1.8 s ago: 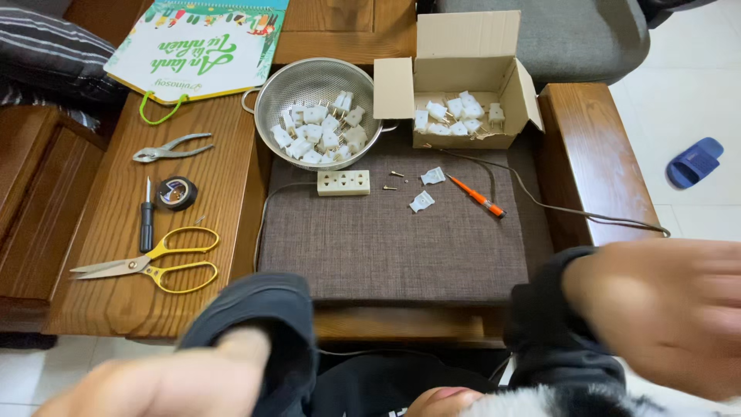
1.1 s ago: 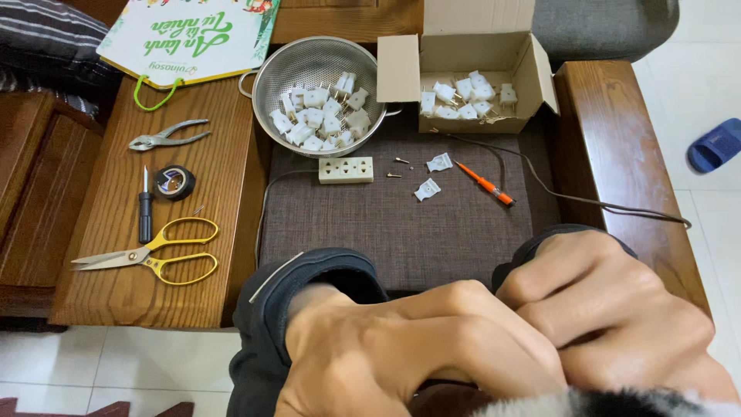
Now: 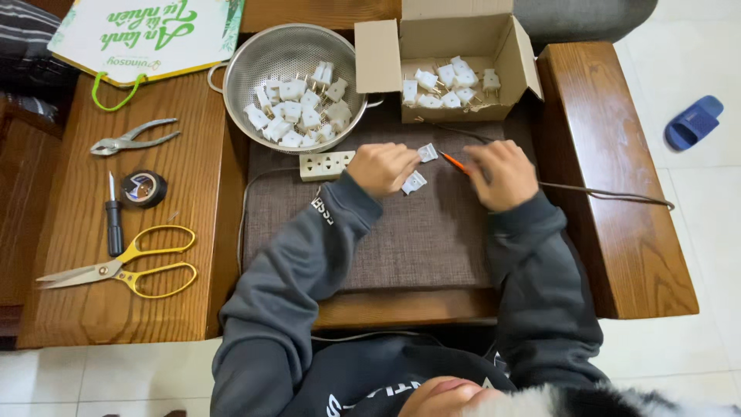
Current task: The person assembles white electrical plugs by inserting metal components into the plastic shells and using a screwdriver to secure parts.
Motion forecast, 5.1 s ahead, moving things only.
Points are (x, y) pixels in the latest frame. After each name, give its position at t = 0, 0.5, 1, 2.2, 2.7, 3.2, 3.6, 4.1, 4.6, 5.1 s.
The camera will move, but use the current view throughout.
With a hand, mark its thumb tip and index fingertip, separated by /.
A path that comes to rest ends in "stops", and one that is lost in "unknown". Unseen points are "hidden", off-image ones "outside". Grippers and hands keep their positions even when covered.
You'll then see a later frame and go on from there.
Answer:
brass plug pin: hidden hidden hidden (387, 135) (388, 135) (396, 140) (398, 145) (403, 149) stops
left hand: (418, 160)/(416, 156) (402, 188)/(396, 174) (392, 184)/(390, 178) (388, 135)/(388, 132) (389, 137)/(390, 129) (394, 141)/(394, 134) (397, 142)/(390, 135) (404, 149)/(401, 142) stops
right hand: (470, 166)/(468, 150) (480, 180)/(485, 167) (409, 175)/(412, 161) (408, 165)/(411, 160) (407, 165)/(409, 160) (409, 164)/(410, 161) (406, 156)/(405, 149) (407, 155)/(406, 154) stops

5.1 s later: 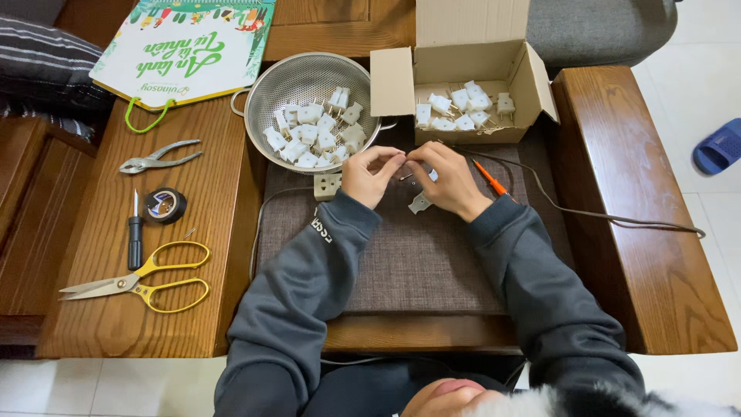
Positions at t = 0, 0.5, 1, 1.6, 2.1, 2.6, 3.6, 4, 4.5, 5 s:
white plastic plug shell half: (419, 203) (419, 203) (419, 203) (419, 203) (419, 203) (419, 203) (418, 201) (415, 197) (409, 171) (412, 156)
brass plug pin: (406, 177) (406, 178) (404, 173) (411, 156) (408, 160) (403, 163) (412, 171) (412, 171) hidden hidden
left hand: (403, 157)/(403, 152) (398, 154)/(394, 146) (396, 153)/(395, 146) (409, 163)/(409, 154) (407, 163)/(408, 156) (402, 168)/(403, 161) (412, 200)/(416, 192) (410, 196)/(415, 183) (402, 170)/(404, 162) (398, 153)/(402, 151)
right hand: (410, 161)/(406, 158) (410, 180)/(412, 177) (406, 174)/(407, 172) (417, 151)/(414, 149) (414, 154)/(413, 154) (410, 165)/(408, 158) (417, 164)/(413, 158) (417, 164)/(415, 159) (412, 160)/(406, 160) (413, 160)/(408, 151)

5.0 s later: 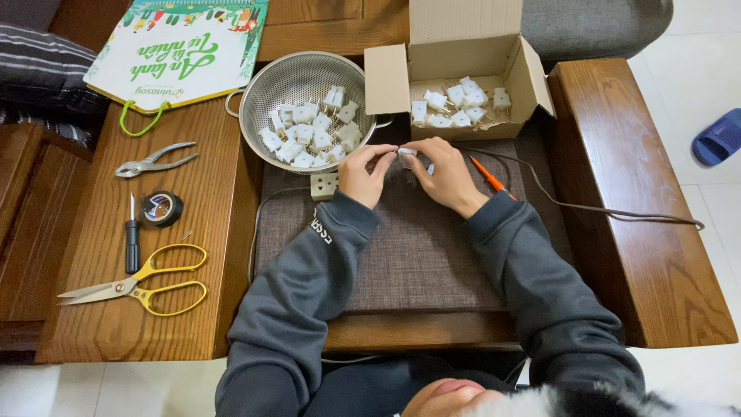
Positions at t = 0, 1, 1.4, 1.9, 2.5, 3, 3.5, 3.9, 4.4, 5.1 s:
left hand: (393, 151)/(397, 148) (399, 153)/(398, 145) (398, 153)/(396, 146) (400, 153)/(397, 148) (400, 154)/(402, 150) (396, 148)/(397, 148) (387, 141)/(387, 137) (394, 146)/(391, 135) stops

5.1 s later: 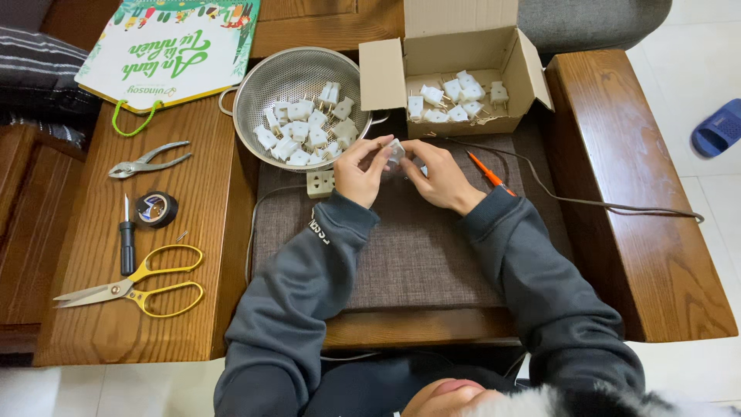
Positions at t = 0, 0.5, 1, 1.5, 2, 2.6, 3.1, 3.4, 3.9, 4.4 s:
brass plug pin: hidden (402, 164) (410, 164) (412, 159) (409, 139) (402, 145) stops
right hand: (403, 161)/(395, 151) (408, 171)/(407, 166) (414, 169)/(417, 161) (416, 160)/(419, 156) (415, 140)/(414, 135) (405, 149)/(406, 148) (403, 148)/(404, 146) stops

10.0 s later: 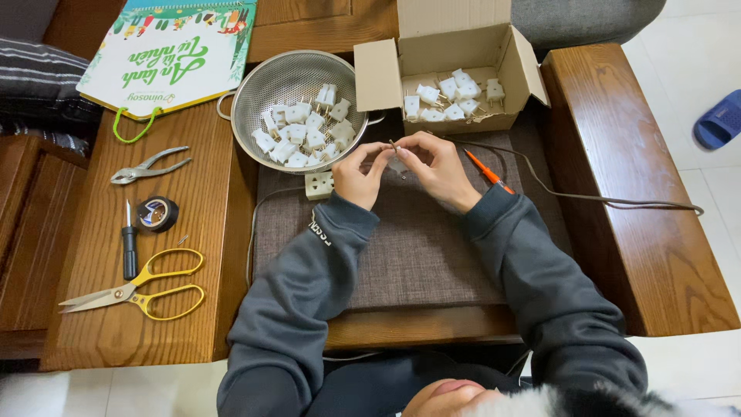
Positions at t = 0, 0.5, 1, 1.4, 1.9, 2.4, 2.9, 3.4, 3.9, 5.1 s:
white plastic plug shell half: (397, 163) (395, 165) (396, 167) (398, 167) (399, 167) (396, 168) (394, 162) (392, 155) (380, 147) (377, 146)
brass plug pin: hidden hidden hidden hidden hidden hidden hidden (382, 145) (365, 139) (360, 137)
brass plug pin: (393, 144) (391, 144) (391, 144) (395, 145) (396, 145) (393, 145) (389, 145) (385, 141) (370, 135) (365, 132)
left hand: (391, 149)/(388, 147) (390, 149)/(386, 150) (392, 150)/(387, 145) (396, 153)/(392, 146) (395, 153)/(392, 147) (394, 151)/(388, 148) (394, 151)/(387, 140) (387, 146)/(387, 141) (369, 140)/(370, 133) (366, 139)/(365, 134)
right hand: (398, 150)/(395, 147) (398, 151)/(395, 145) (396, 151)/(394, 146) (399, 150)/(396, 149) (400, 150)/(397, 150) (398, 152)/(394, 149) (401, 149)/(393, 142) (411, 142)/(399, 138) (423, 170)/(426, 156) (428, 153)/(422, 149)

